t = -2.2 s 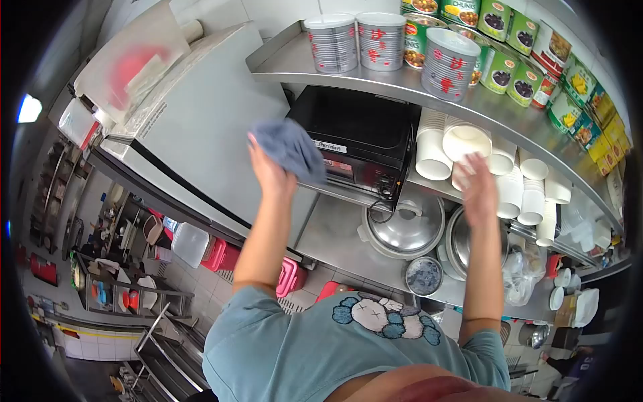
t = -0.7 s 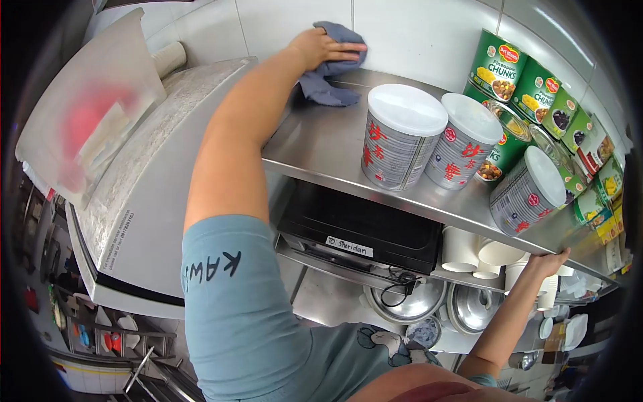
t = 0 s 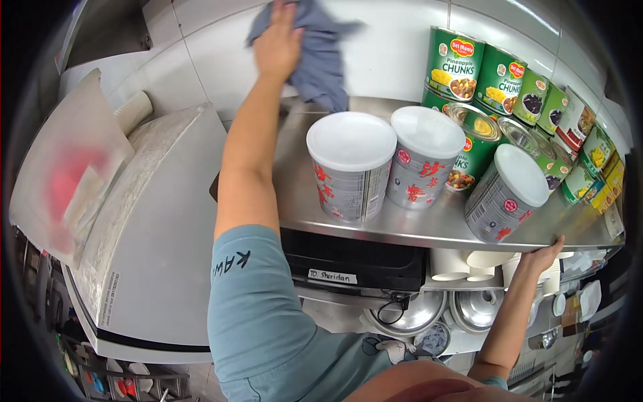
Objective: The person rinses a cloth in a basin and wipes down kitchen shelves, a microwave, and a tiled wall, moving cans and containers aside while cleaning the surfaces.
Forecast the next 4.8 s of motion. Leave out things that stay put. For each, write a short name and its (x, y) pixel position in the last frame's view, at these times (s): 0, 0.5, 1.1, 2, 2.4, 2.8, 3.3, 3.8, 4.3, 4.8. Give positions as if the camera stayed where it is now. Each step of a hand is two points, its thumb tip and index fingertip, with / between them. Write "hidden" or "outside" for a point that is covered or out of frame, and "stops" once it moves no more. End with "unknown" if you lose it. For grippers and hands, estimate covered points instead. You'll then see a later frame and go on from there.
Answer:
blue-grey cleaning cloth: (311, 50) (345, 33) (316, 77) (425, 2) (223, 24) (268, 30) (387, 68) (259, 84) (323, 66) (285, 111)
left hand: (300, 30)/(291, 6) (398, 45)/(386, 15) (336, 95)/(350, 74) outside (222, 2)/outside (284, 15)/(246, 16) (395, 93)/(384, 80) (247, 84)/(252, 80) (312, 51)/(307, 23) (284, 110)/(268, 108)

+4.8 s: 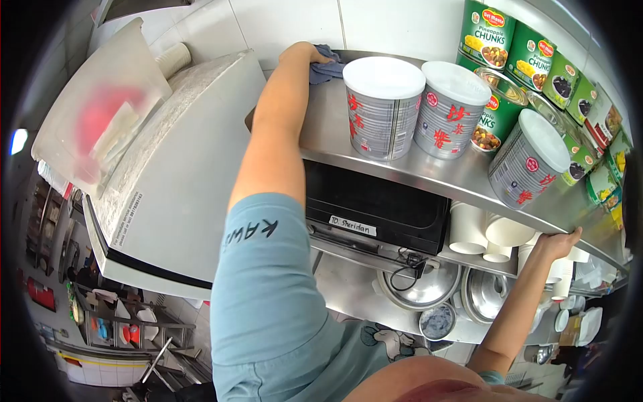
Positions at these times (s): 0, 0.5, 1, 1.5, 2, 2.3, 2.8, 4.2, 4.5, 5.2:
blue-grey cleaning cloth: (325, 64) (297, 91) (204, 191) (351, 40) (340, 68) (335, 82) (305, 99) (352, 170) (308, 172) (338, 177)
left hand: (323, 63)/(308, 60) (296, 88)/(283, 87) (215, 180)/(209, 164) (370, 39)/(340, 15) (400, 97)/(405, 86) (343, 71)/(345, 61) (297, 98)/(295, 89) (356, 180)/(339, 160) (294, 161)/(278, 151) (325, 173)/(312, 164)

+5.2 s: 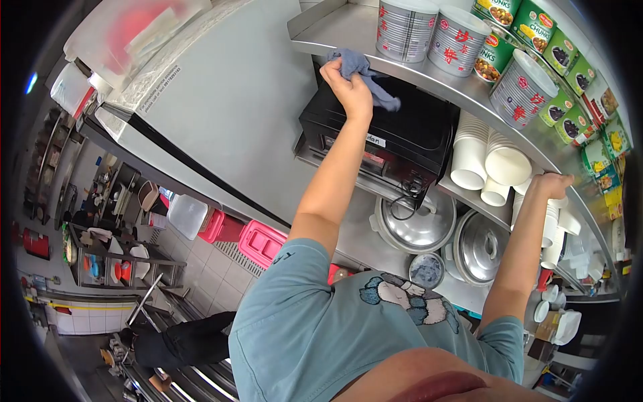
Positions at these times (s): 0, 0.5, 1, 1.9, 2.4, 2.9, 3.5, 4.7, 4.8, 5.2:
blue-grey cleaning cloth: (362, 76) (325, 64) (328, 63) (300, 44) (438, 109) (504, 143) (441, 106) (342, 78) (291, 63) (307, 61)
left hand: (350, 72)/(341, 62) (331, 66)/(317, 58) (330, 52)/(319, 46) (301, 48)/(285, 42) (427, 107)/(430, 82) (503, 146)/(518, 134) (471, 136)/(488, 120) (332, 74)/(353, 57) (293, 66)/(307, 44) (299, 37)/(304, 23)

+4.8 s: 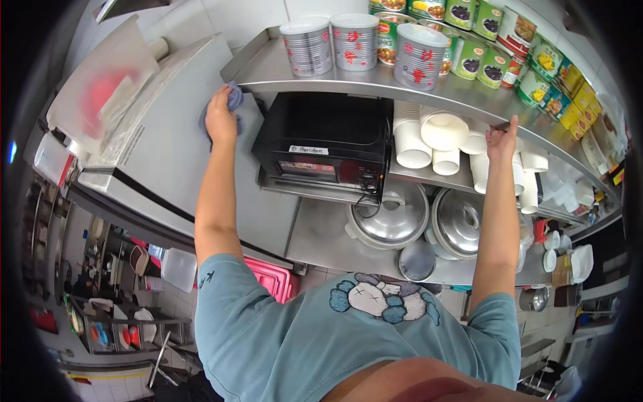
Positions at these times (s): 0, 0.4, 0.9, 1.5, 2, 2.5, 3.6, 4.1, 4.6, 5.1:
blue-grey cleaning cloth: (229, 105) (239, 100) (280, 69) (275, 56) (324, 31) (227, 78) (367, 13) (265, 49) (278, 49) (360, 42)
silver sauce can with white lid: (306, 47) (306, 47) (309, 47) (309, 49) (309, 53) (293, 47) (523, 80) stops
silver sauce can with white lid: (355, 42) (355, 42) (355, 42) (355, 42) (355, 42) (355, 42) (356, 43) (339, 42) (494, 78) (481, 67)
left hand: (230, 106)/(236, 86) (227, 83)/(229, 70) (327, 45)/(291, 9) (278, 44)/(278, 36) (311, 20)/(310, 12) (203, 65)/(218, 56) (359, 10)/(352, 7) (228, 31)/(241, 31) (279, 42)/(274, 40) (365, 36)/(358, 31)
right hand: (516, 115)/(503, 113) (516, 117)/(503, 116) (520, 119)/(505, 118) (438, 86)/(472, 82) (295, 67)/(321, 33) (280, 70)/(323, 32) (345, 62)/(379, 39) (318, 55)/(366, 23) (474, 72)/(520, 80) (462, 64)/(512, 70)

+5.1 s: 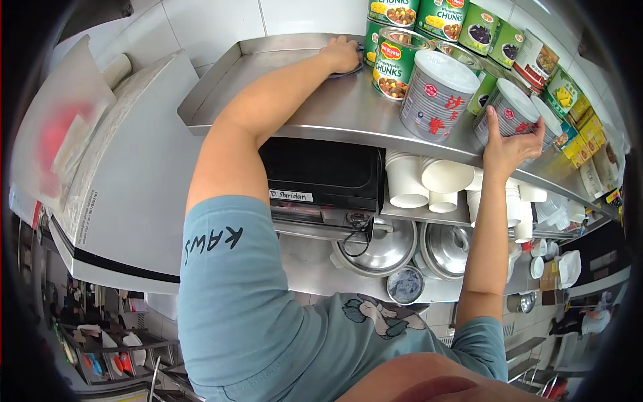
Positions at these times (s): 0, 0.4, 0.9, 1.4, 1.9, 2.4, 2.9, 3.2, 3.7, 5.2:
blue-grey cleaning cloth: (352, 61) (362, 108) (244, 318) (231, 104) (335, 29) (314, 30) (281, 35) (306, 9) (300, 28) outside
left hand: (360, 55)/(350, 47) (361, 113)/(365, 94) (216, 296)/(211, 302) (214, 38)/(209, 37) (339, 46)/(364, 47) (327, 47)/(354, 51) (277, 49)/(300, 46) (304, 14)/(321, 5) (291, 44)/(314, 35) outside

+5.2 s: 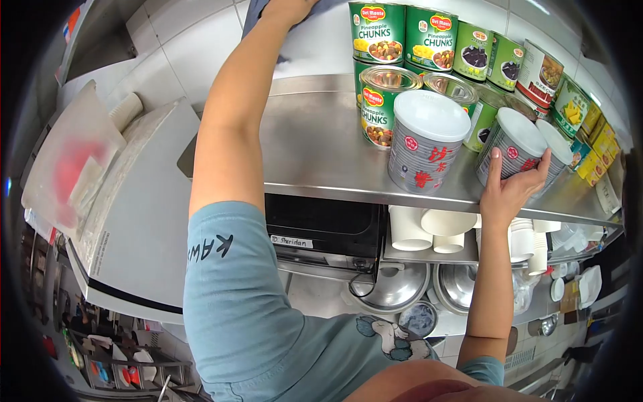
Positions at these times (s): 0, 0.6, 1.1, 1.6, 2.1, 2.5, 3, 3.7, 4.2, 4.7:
blue-grey cleaning cloth: (276, 14) (312, 72) (319, 64) (230, 69) (320, 47) (241, 23) (235, 53) (246, 74) (313, 68) (248, 83)
left hand: outside (312, 89)/(337, 76) (339, 87)/(351, 70) (236, 53)/(210, 50) (347, 56)/(345, 32) outside (240, 39)/(214, 44) (263, 56)/(229, 57) (346, 73)/(324, 48) (268, 75)/(238, 71)

